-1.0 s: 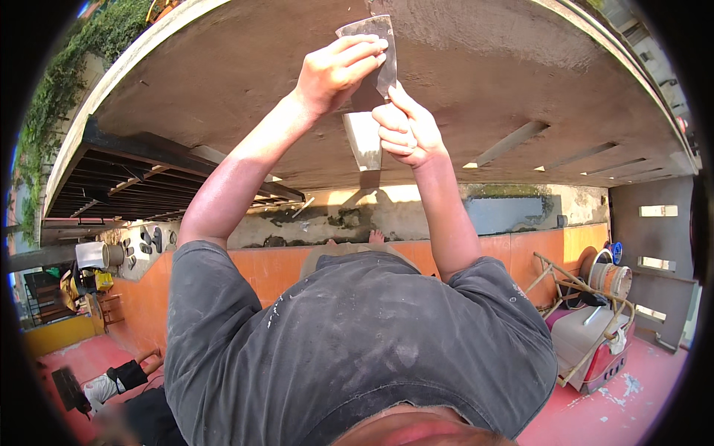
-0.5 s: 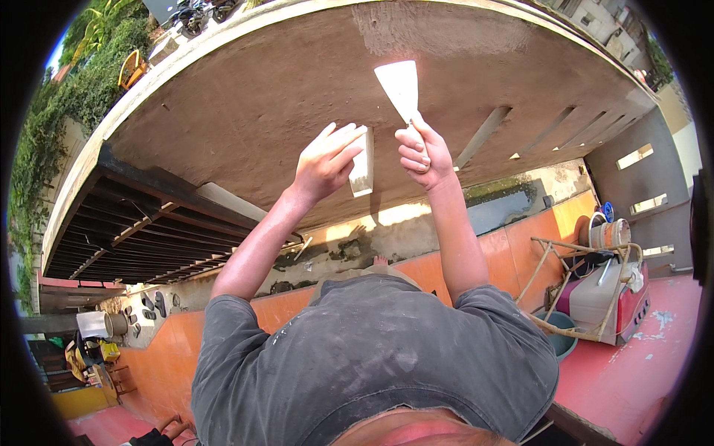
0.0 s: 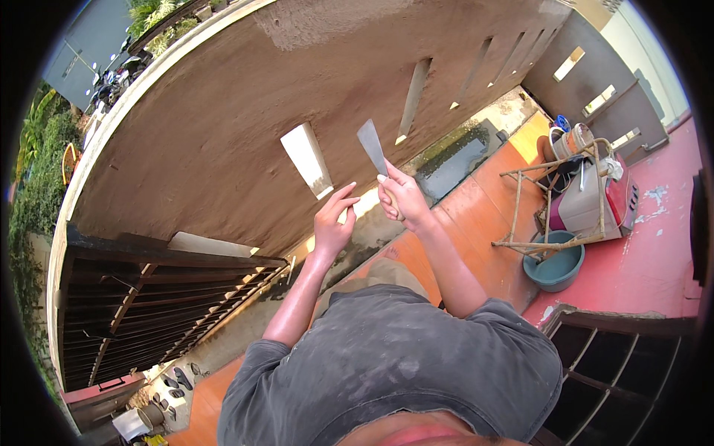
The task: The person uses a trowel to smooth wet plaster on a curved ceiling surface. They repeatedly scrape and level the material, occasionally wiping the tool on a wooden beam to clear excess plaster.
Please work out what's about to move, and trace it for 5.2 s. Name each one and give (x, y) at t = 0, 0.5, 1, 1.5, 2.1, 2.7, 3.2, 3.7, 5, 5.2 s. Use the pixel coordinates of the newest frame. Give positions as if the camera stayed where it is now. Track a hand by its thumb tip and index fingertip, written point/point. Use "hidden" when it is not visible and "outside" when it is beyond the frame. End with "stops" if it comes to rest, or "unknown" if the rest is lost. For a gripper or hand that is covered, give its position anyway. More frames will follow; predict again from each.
metal putty knife: (375, 153) (454, 148) (461, 145) (422, 127) (349, 121) (286, 34) (244, 44) (283, 91) (284, 68) (279, 61)
left hand: (352, 208)/(357, 199) (420, 195)/(427, 187) (436, 199)/(442, 190) (399, 179)/(402, 170) (369, 177)/(367, 157) (338, 156)/(337, 143) (318, 142)/(317, 130) (277, 83)/(298, 84) (271, 54)/(298, 62) (267, 50)/(295, 57)
right hand: (380, 178)/(376, 156) (454, 177)/(446, 158) (466, 172)/(457, 159) (433, 151)/(423, 132) (363, 142)/(359, 108) (318, 62)/(291, 33) (277, 75)/(254, 44) (306, 120)/(291, 91) (310, 100)/(288, 69) (309, 93)/(285, 63)

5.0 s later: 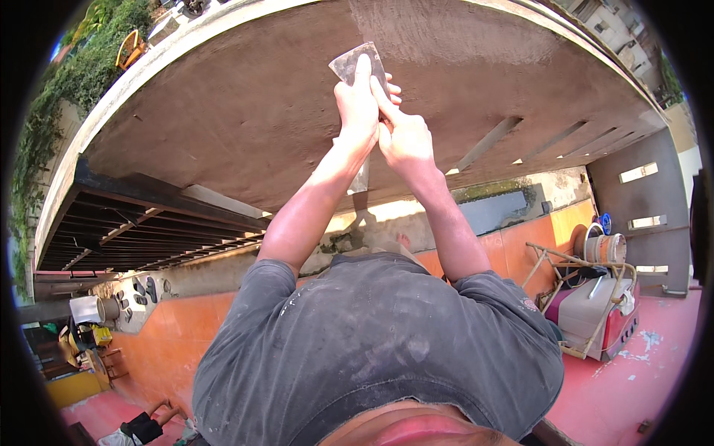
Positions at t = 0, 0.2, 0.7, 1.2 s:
metal putty knife: (366, 72) (364, 61) (364, 57) (361, 63)

